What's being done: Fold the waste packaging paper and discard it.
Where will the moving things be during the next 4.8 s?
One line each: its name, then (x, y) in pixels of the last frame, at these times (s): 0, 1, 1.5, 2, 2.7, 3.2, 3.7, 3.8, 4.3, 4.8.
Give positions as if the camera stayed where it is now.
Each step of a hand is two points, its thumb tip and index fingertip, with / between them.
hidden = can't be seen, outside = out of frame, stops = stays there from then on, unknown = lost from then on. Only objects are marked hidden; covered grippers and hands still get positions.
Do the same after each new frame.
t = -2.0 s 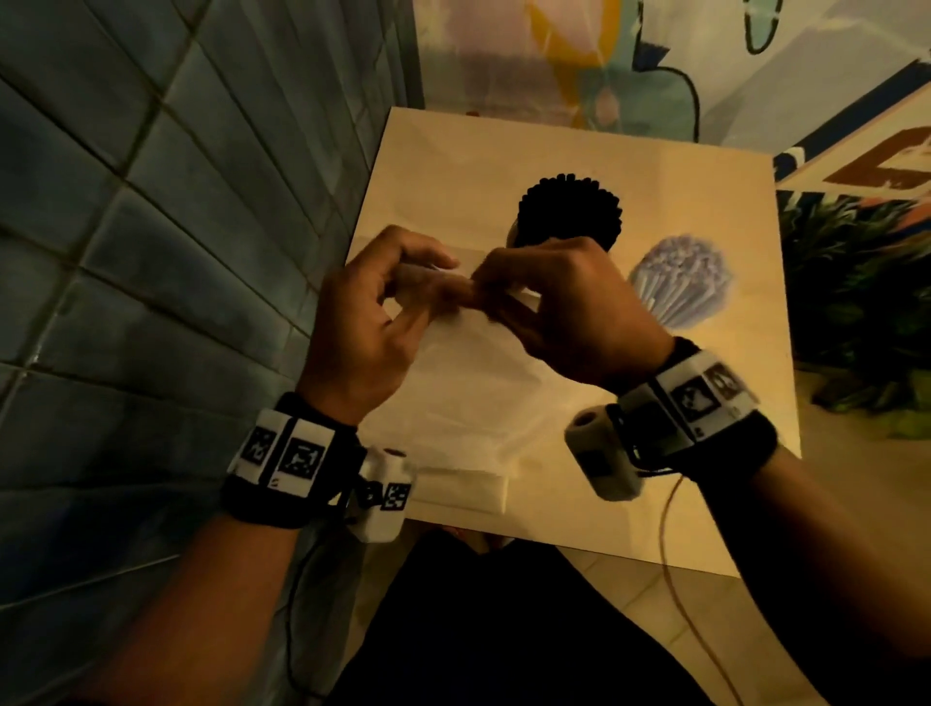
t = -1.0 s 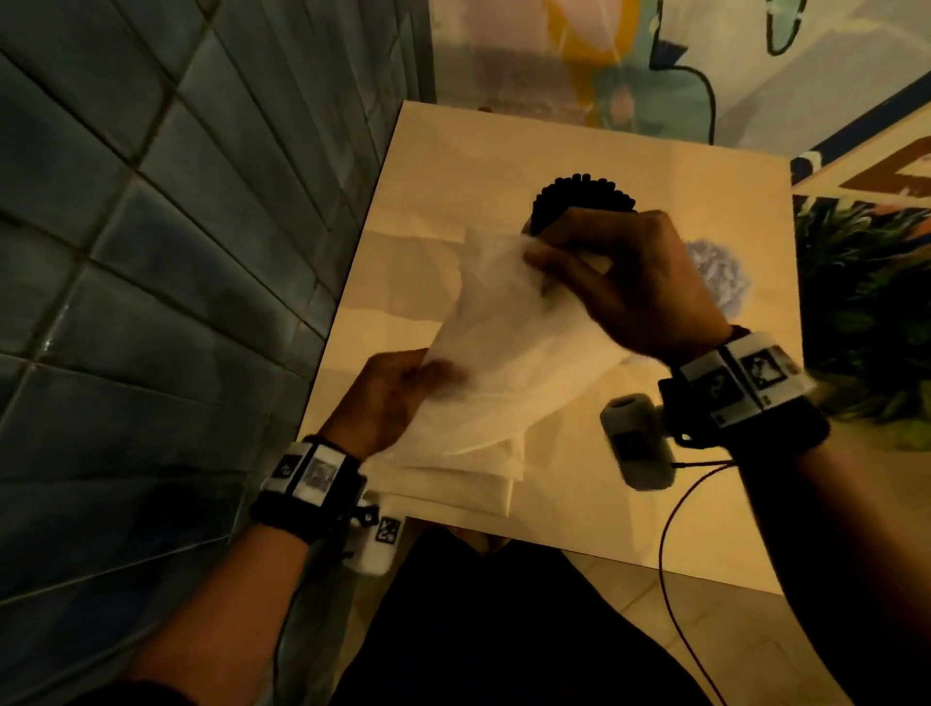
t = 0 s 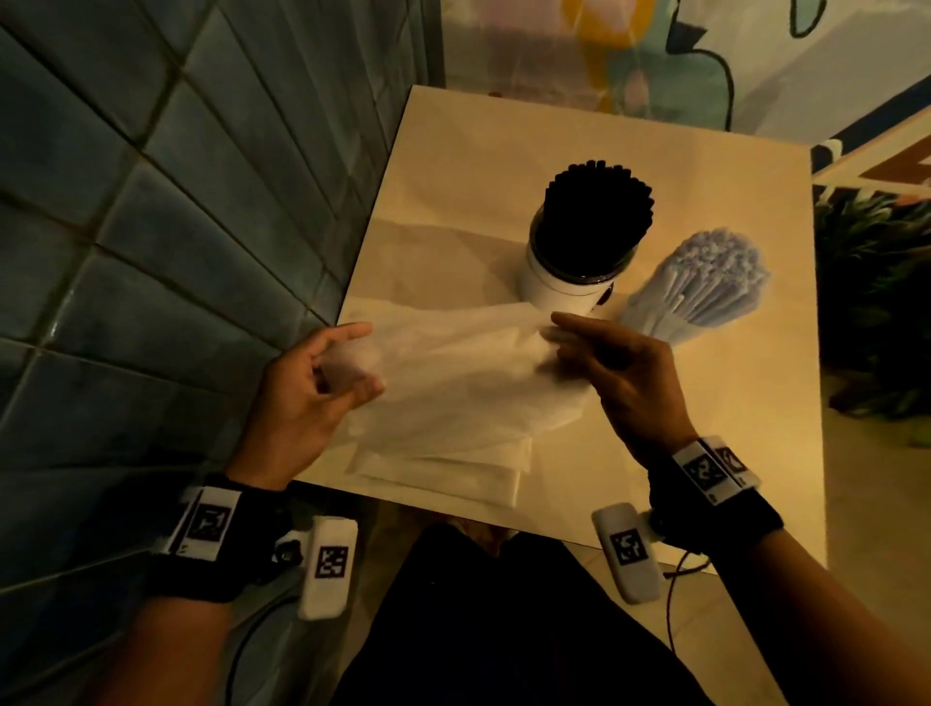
translucent white packaging paper: (458, 376) (473, 384) (452, 434) (442, 424) (452, 419) (507, 406) (564, 452) (573, 444) (595, 371) (591, 413)
folded white packaging papers: (444, 473) (444, 473) (444, 473) (444, 473) (354, 371) (444, 364) (608, 498) (613, 495) (702, 443) (764, 509)
left hand: (387, 381)/(371, 323) (377, 324)/(383, 327) (384, 448)/(384, 432) (392, 428)/(384, 425) (408, 402)/(382, 398) (478, 412)/(464, 378) (487, 419)/(494, 427) (494, 414)/(494, 426) (537, 430)/(551, 444) (552, 410)/(561, 390)
right hand: (568, 350)/(557, 319) (578, 377)/(582, 335) (517, 393)/(522, 407) (463, 398)/(468, 366) (473, 400)/(462, 387) (535, 397)/(532, 390) (610, 398)/(608, 409) (617, 394)/(609, 397) (597, 394)/(582, 377) (612, 426)/(606, 422)

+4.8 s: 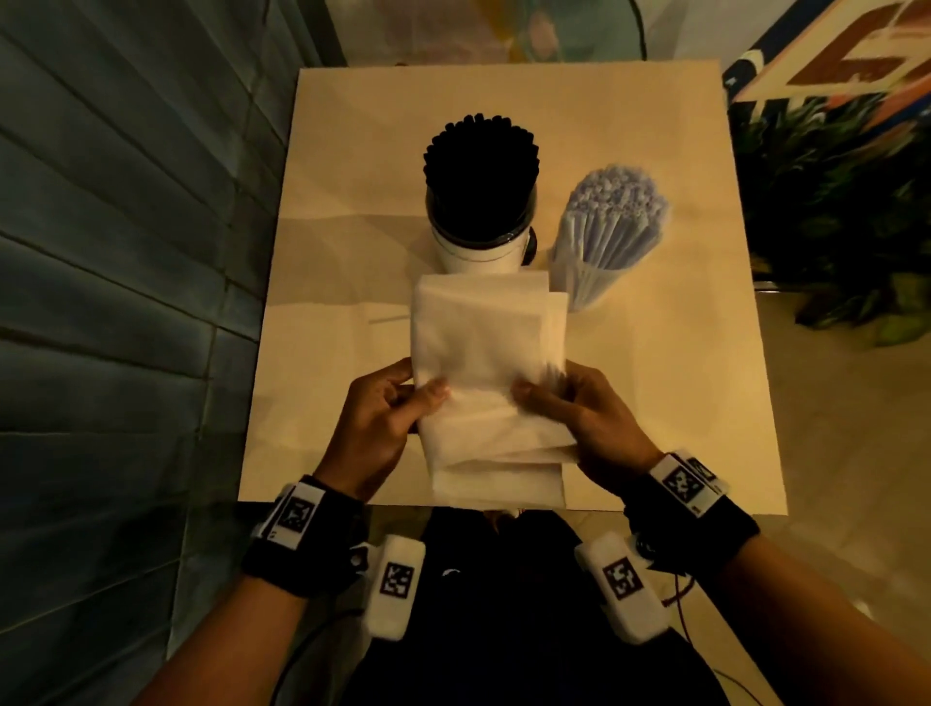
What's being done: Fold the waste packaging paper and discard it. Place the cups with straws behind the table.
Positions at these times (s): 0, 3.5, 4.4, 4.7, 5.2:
white cup of black straws: (482, 192) (482, 192) (372, 173) (319, 101) (290, 21)
clear cup of wrapped straws: (610, 233) (610, 233) (569, 154) (487, 85) (401, 12)
left hand: (450, 386)/(454, 363) (444, 327)/(448, 331) (377, 229)/(375, 221) (328, 148)/(327, 143) (300, 60)/(299, 58)
right hand: (510, 391)/(506, 388) (664, 419)/(670, 413) (571, 202)/(566, 195) (488, 122)/(488, 127) (398, 42)/(405, 53)

